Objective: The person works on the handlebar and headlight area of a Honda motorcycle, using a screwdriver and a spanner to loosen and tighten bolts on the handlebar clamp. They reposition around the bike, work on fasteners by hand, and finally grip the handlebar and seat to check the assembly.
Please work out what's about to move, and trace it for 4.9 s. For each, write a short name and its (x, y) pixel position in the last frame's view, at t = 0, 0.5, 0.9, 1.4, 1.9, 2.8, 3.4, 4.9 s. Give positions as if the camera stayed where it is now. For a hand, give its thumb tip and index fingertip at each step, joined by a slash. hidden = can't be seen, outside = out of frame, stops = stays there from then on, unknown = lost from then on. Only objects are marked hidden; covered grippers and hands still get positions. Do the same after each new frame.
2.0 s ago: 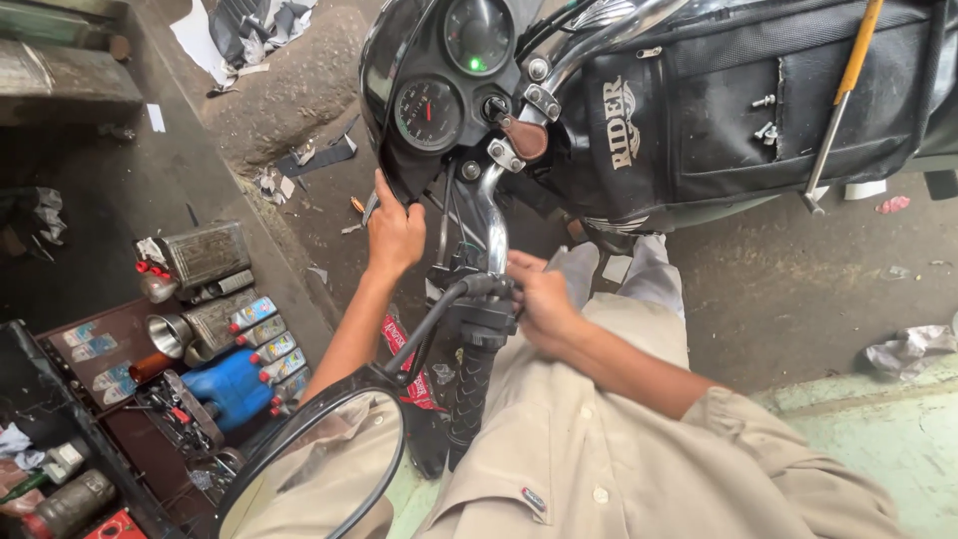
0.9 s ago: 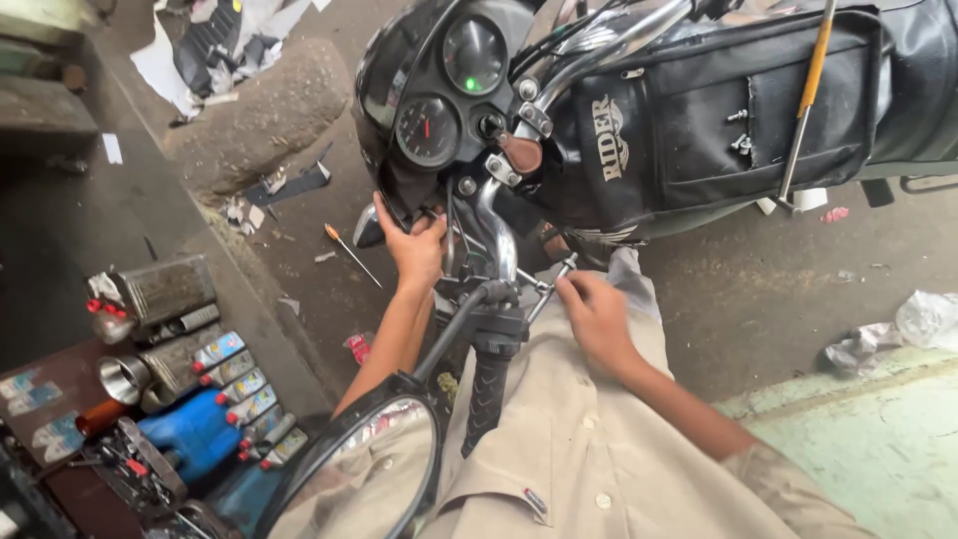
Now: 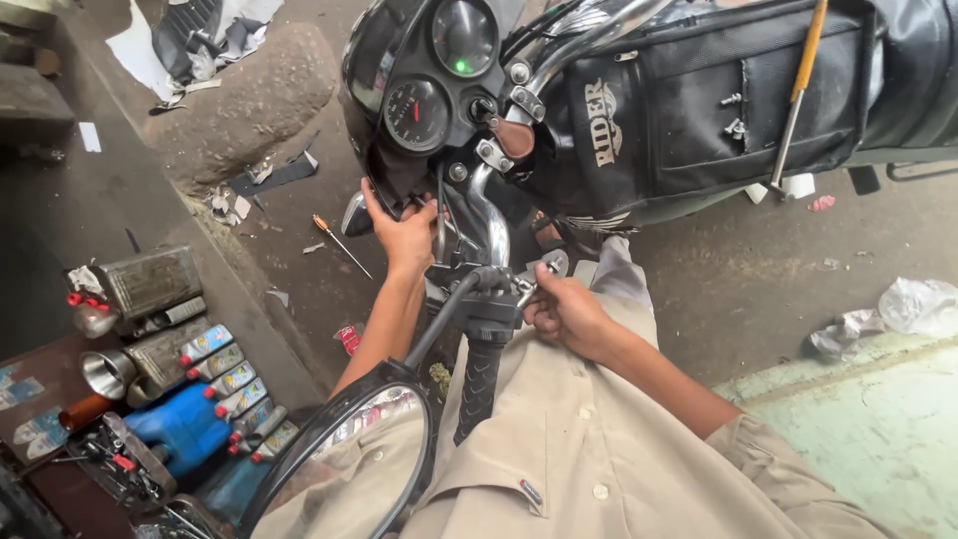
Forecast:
steel T-handle socket wrench: (516, 280) (516, 273) (517, 274) (513, 268) (511, 257) (551, 265) (656, 347) (597, 266)
left hand: (435, 204)/(367, 181) (431, 206)/(365, 185) (433, 206)/(365, 186) (431, 203)/(366, 184) (425, 201)/(366, 182) (390, 199)/(380, 215) (628, 303)/(614, 298) (517, 248)/(516, 240)
right hand: (539, 279)/(536, 305) (535, 278)/(539, 291) (526, 306)/(541, 279) (543, 295)/(519, 264) (518, 272)/(517, 259) (583, 300)/(585, 283) (690, 378)/(674, 368) (638, 290)/(629, 280)

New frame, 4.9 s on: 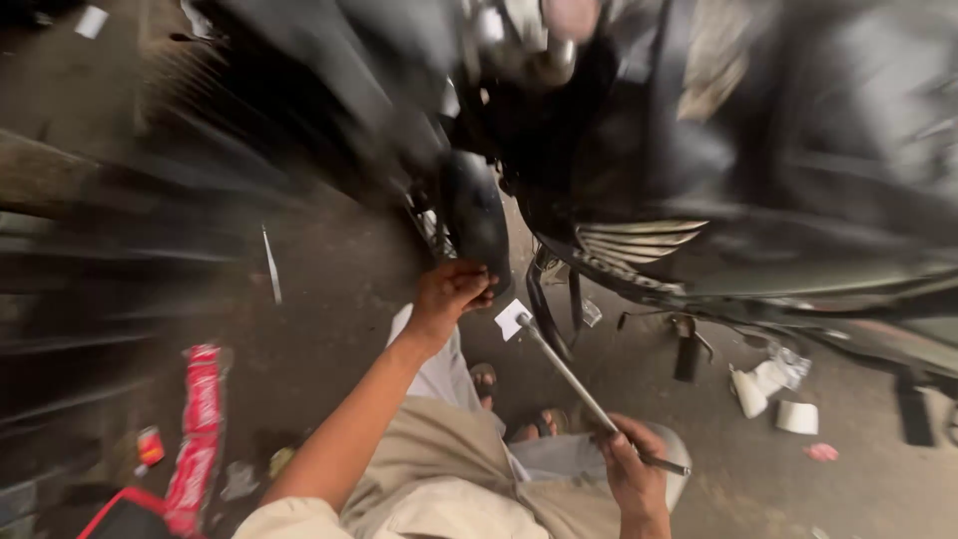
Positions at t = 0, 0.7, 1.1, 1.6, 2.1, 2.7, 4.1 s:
steel T-handle socket wrench: (572, 380) (551, 335) (534, 334) (503, 324) (478, 268) (459, 192) (440, 201)
small steel bolt: hidden (470, 268) (473, 275) (458, 276) (429, 185) (413, 115) hidden
left hand: (483, 283)/(486, 274) (469, 275)/(466, 265) (466, 278)/(467, 274) (448, 279)/(453, 269) (432, 199)/(424, 182) (415, 138)/(400, 108) (454, 210)/(419, 203)
right hand: (618, 440)/(608, 420) (578, 382)/(584, 369) (572, 374)/(580, 360) (543, 362)/(546, 358) (508, 328)/(509, 311) (462, 245)/(468, 235) (464, 205)/(482, 201)

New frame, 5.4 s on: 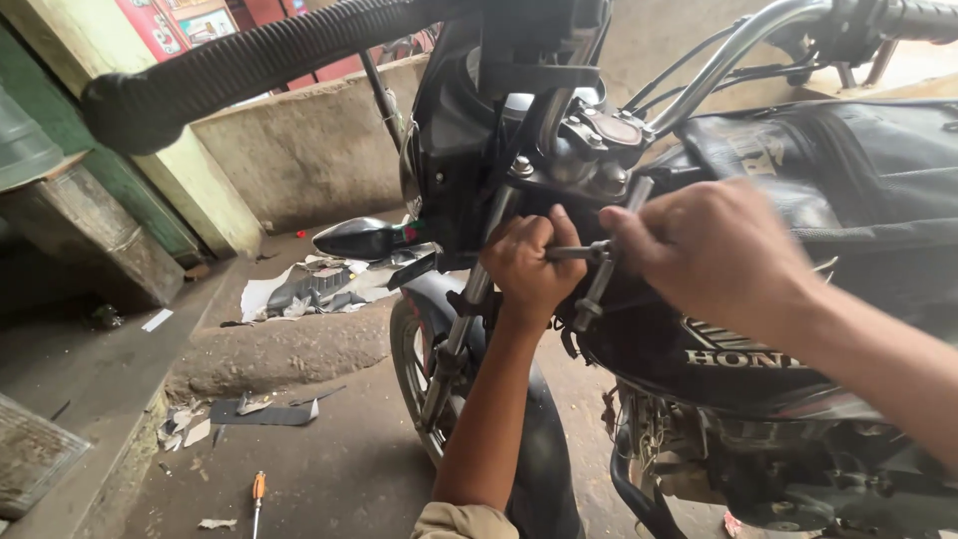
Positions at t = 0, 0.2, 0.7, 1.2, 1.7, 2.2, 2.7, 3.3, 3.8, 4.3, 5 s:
steel T-handle socket wrench: (569, 253) (568, 251) (572, 241) (576, 252) (578, 251) (568, 246) (562, 242) (570, 257) outside outside outside
left hand: (555, 206)/(548, 253) (553, 205)/(544, 250) (565, 206)/(552, 248) (566, 207)/(556, 248) (568, 212)/(554, 253) (561, 207)/(549, 246) (569, 209)/(556, 240) (583, 223)/(569, 257) (784, 522)/(724, 500) unknown
right hand: (619, 234)/(657, 228) (572, 224)/(601, 220) (606, 242)/(655, 250) (617, 245)/(650, 291) (632, 238)/(663, 234) (612, 242)/(644, 212) (592, 293)/(570, 225) (616, 276)/(590, 241) outside outside outside

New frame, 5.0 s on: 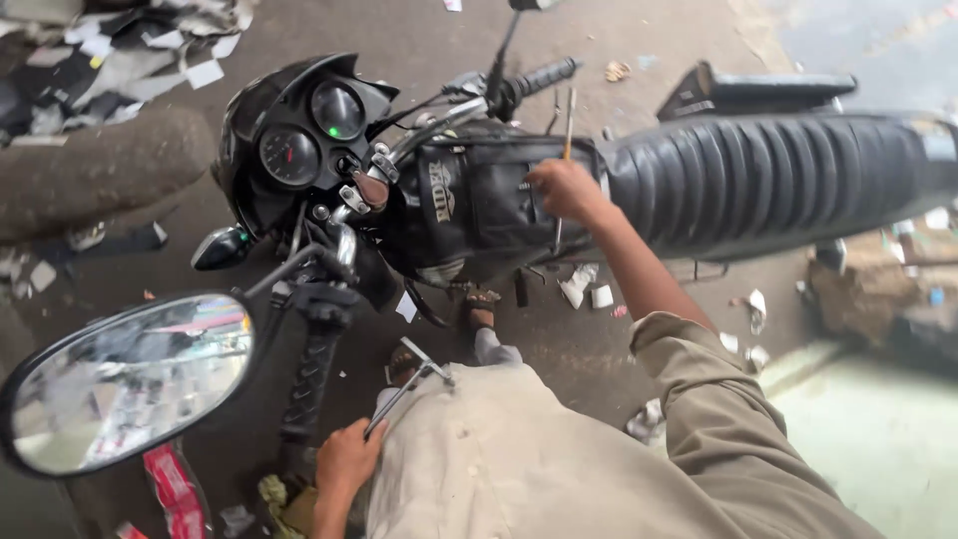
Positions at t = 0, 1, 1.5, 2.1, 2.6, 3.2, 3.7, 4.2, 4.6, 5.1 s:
steel T-handle socket wrench: (394, 400) (386, 405) (277, 466) (39, 439) outside outside outside outside outside outside
motorcycle handlebar with gauges and headlight cowl: (368, 183) (368, 183) (368, 183) (368, 183) (368, 183) (368, 183) (368, 183) (381, 212) (376, 236) (374, 206)
left hand: (385, 423)/(370, 435) (385, 426)/(379, 444) (295, 487)/(304, 508) (67, 464)/(74, 472) outside outside outside outside outside outside
right hand: (543, 188)/(526, 180) (542, 182)/(537, 177) (379, 413)/(370, 398) (130, 394)/(135, 406) outside outside outside (513, 17)/(513, 15) (565, 99)/(569, 86) outside

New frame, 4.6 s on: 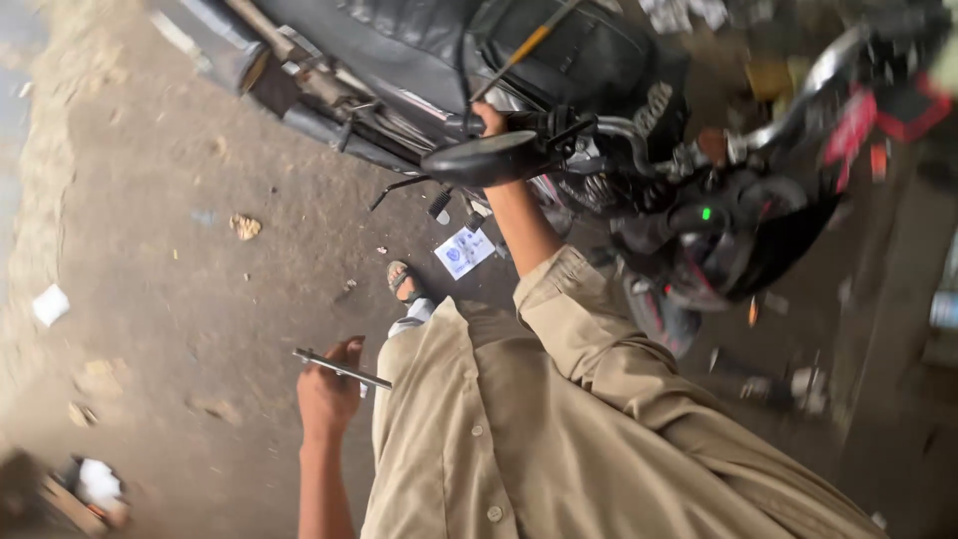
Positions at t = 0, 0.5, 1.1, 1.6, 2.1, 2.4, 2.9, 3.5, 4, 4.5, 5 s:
steel T-handle socket wrench: (340, 370) (377, 292) (485, 340) (590, 250) (600, 103) (603, 74) (596, 75) (596, 75) hidden hidden hidden
motorcycle handlebar with gauges and headlight cowl: (707, 150) (730, 145) (753, 135) (726, 138) stops
left hand: (353, 345)/(356, 341) (395, 280)/(401, 275) (512, 335)/(511, 328) (624, 213)/(612, 228) (647, 57)/(619, 62) (647, 56)/(619, 43) (536, 199)/(527, 199) (475, 370)/(477, 368) (680, 267)/(684, 257) (730, 270)/(741, 254) (735, 268)/(747, 251)
right hand: (491, 114)/(467, 132) (567, 267)/(560, 273) (835, 332)/(800, 337) (626, 392)/(623, 381) (600, 331)/(596, 320) (582, 360)/(582, 346) (564, 409)/(560, 429) (607, 438)/(601, 443) (686, 286)/(688, 283) (756, 258)/(770, 255) (756, 248)/(769, 245)

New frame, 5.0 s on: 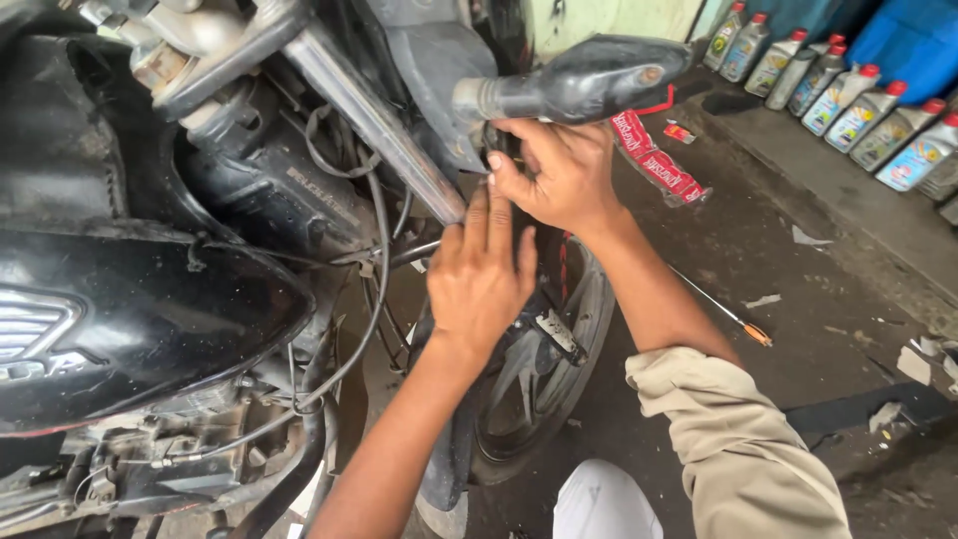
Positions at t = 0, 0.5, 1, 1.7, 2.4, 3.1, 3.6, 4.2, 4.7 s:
left hand: (525, 229)/(491, 174) (530, 237)/(499, 177) (534, 238)/(500, 183) (564, 244)/(491, 171) (545, 218)/(487, 177) (551, 232)/(492, 166) (541, 192)/(491, 168) (518, 175)/(515, 156) (499, 161)/(505, 139)
right hand: (494, 153)/(501, 123) (505, 158)/(519, 123) (505, 159)/(503, 139) (497, 166)/(505, 139) (496, 174)/(486, 133) (501, 173)/(495, 134) (499, 177)/(489, 144) (502, 177)/(490, 138) (491, 150)/(498, 136)

